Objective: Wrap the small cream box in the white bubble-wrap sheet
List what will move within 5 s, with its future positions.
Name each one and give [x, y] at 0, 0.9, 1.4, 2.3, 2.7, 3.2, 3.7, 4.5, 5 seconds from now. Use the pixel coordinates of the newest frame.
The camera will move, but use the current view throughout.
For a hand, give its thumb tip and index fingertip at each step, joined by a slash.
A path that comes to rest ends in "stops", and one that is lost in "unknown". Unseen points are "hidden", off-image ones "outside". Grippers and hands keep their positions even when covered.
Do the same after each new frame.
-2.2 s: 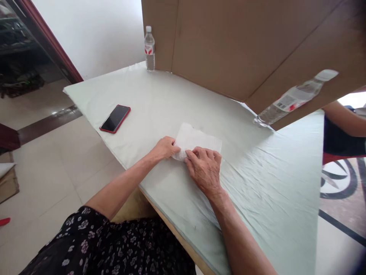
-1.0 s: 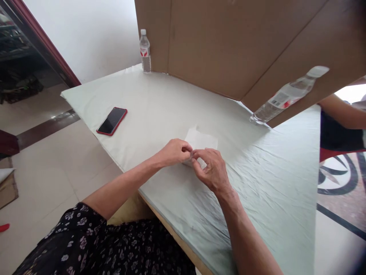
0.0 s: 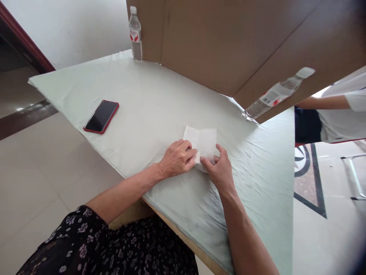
white bubble-wrap sheet: [201, 146] [194, 142] [198, 144] [199, 147] [199, 145] [199, 148] [194, 164] [193, 161] [194, 160]
left hand: [191, 156]/[193, 155] [191, 156]/[196, 146] [192, 157]/[196, 148] [190, 159]/[198, 155] [189, 159]/[198, 156] [189, 157]/[193, 140] [192, 158]/[191, 156] [196, 156]/[186, 160] [196, 159]/[194, 154]
right hand: [200, 156]/[215, 144] [197, 150]/[204, 140] [195, 163]/[192, 141] [202, 142]/[211, 137] [199, 137]/[201, 140] [201, 142]/[200, 139] [196, 166]/[192, 160] [196, 152]/[196, 157] [196, 158]/[195, 150]

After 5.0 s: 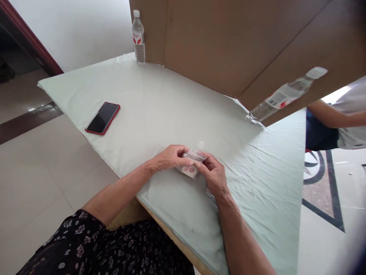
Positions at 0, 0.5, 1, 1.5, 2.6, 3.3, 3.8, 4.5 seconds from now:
small cream box with red logo: [190, 168] [190, 168] [190, 166] [186, 160] [188, 154] [189, 158] stops
white bubble-wrap sheet: [192, 163] [191, 165] [190, 164] [186, 160] [188, 154] [189, 158] stops
left hand: [194, 163]/[193, 158] [188, 163]/[193, 160] [189, 158]/[192, 157] [185, 151]/[188, 155] [181, 161]/[188, 135] [181, 163]/[191, 139] [182, 163]/[193, 139] [175, 141]/[177, 129]
right hand: [195, 161]/[195, 153] [197, 155]/[193, 153] [198, 151]/[197, 151] [190, 159]/[187, 160] [184, 163]/[198, 141] [186, 166]/[197, 144] [188, 164]/[195, 146] [229, 152]/[222, 141]

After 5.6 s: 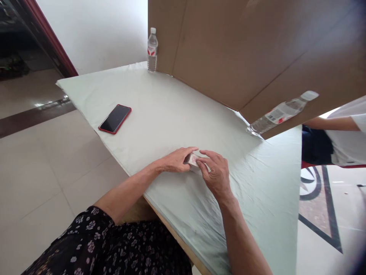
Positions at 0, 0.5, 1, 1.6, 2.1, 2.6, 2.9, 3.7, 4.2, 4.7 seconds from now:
small cream box with red logo: [193, 161] [187, 174] [191, 166] [197, 165] [197, 165] [197, 165] [197, 163] [243, 178] [243, 178] [227, 170]
white bubble-wrap sheet: [194, 161] [197, 163] [197, 157] [206, 157] [203, 155] [196, 166] [193, 163] stops
left hand: [188, 167]/[200, 151] [196, 160]/[197, 141] [191, 156]/[196, 149] [183, 151]/[182, 152] [189, 152]/[192, 141] [188, 161]/[191, 157] [184, 172]/[195, 152] [184, 169]/[188, 148] [181, 174]/[186, 148] [181, 172]/[186, 148]
right hand: [199, 160]/[196, 160] [217, 129]/[215, 131] [203, 146]/[208, 149] [218, 159]/[218, 159] [217, 158]/[219, 152] [198, 188]/[193, 183] [197, 167]/[200, 156] [194, 176]/[201, 159] [195, 181]/[204, 162] [219, 173]/[228, 160]

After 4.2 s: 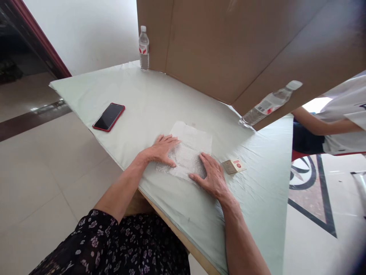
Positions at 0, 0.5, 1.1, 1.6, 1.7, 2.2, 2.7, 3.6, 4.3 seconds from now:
small cream box with red logo: [234, 167] [218, 160] [200, 152] [188, 154] [188, 154] [188, 154] [187, 153] [189, 153] [188, 156]
white bubble-wrap sheet: [186, 153] [186, 153] [186, 153] [186, 153] [186, 153] [186, 153] [186, 153] [192, 143] [190, 145]
right hand: [190, 172]/[198, 155] [211, 163]/[219, 150] [195, 157]/[198, 142] [187, 161]/[188, 145] [187, 160]/[188, 145] [187, 160]/[188, 144] [186, 159]/[189, 143] [193, 152]/[195, 156] [193, 153]/[195, 155]

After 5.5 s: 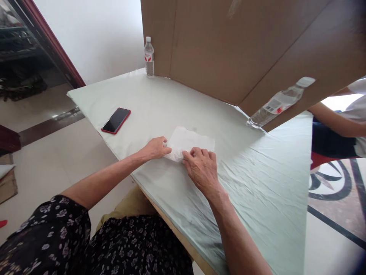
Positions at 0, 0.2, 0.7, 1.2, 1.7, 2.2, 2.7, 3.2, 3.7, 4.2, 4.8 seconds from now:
white bubble-wrap sheet: [189, 146] [190, 146] [197, 146] [201, 151] [202, 152] [201, 149] [194, 145] [193, 145] [195, 148] [196, 147] [197, 145]
left hand: [170, 151]/[168, 143] [174, 151]/[170, 148] [185, 150]/[183, 149] [189, 157]/[190, 158] [191, 158]/[191, 159] [191, 160]/[191, 160] [191, 160]/[197, 149] [191, 160]/[195, 150] [190, 160]/[197, 152] [191, 161]/[197, 158] [190, 160]/[195, 156]
right hand: [186, 159]/[185, 157] [186, 160]/[184, 157] [186, 160]/[187, 147] [207, 160]/[206, 150] [204, 159]/[218, 154] [203, 156]/[215, 144] [195, 158]/[198, 143] [192, 164]/[191, 145] [200, 152]/[199, 142] [196, 141]/[201, 142] [196, 136]/[199, 136]

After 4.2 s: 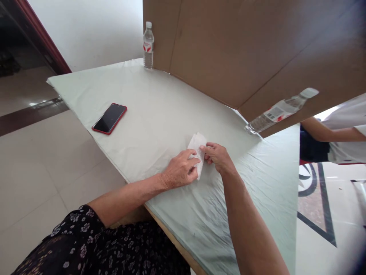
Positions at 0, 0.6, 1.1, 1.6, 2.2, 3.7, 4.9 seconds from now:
small cream box with red logo: hidden hidden hidden hidden [189, 170] [183, 165] [193, 160]
white bubble-wrap sheet: [197, 152] [200, 150] [197, 170] [196, 170] [191, 161] [185, 164] [193, 160]
left hand: [193, 168]/[199, 164] [192, 167]/[198, 162] [192, 166]/[192, 159] [186, 167]/[194, 159] [189, 166]/[194, 160] [185, 159]/[188, 158] [184, 163]/[190, 143]
right hand: [198, 146]/[202, 145] [200, 142]/[202, 141] [197, 175]/[193, 169] [198, 170]/[194, 164] [192, 164]/[191, 155] [189, 166]/[185, 165] [193, 165]/[201, 151]

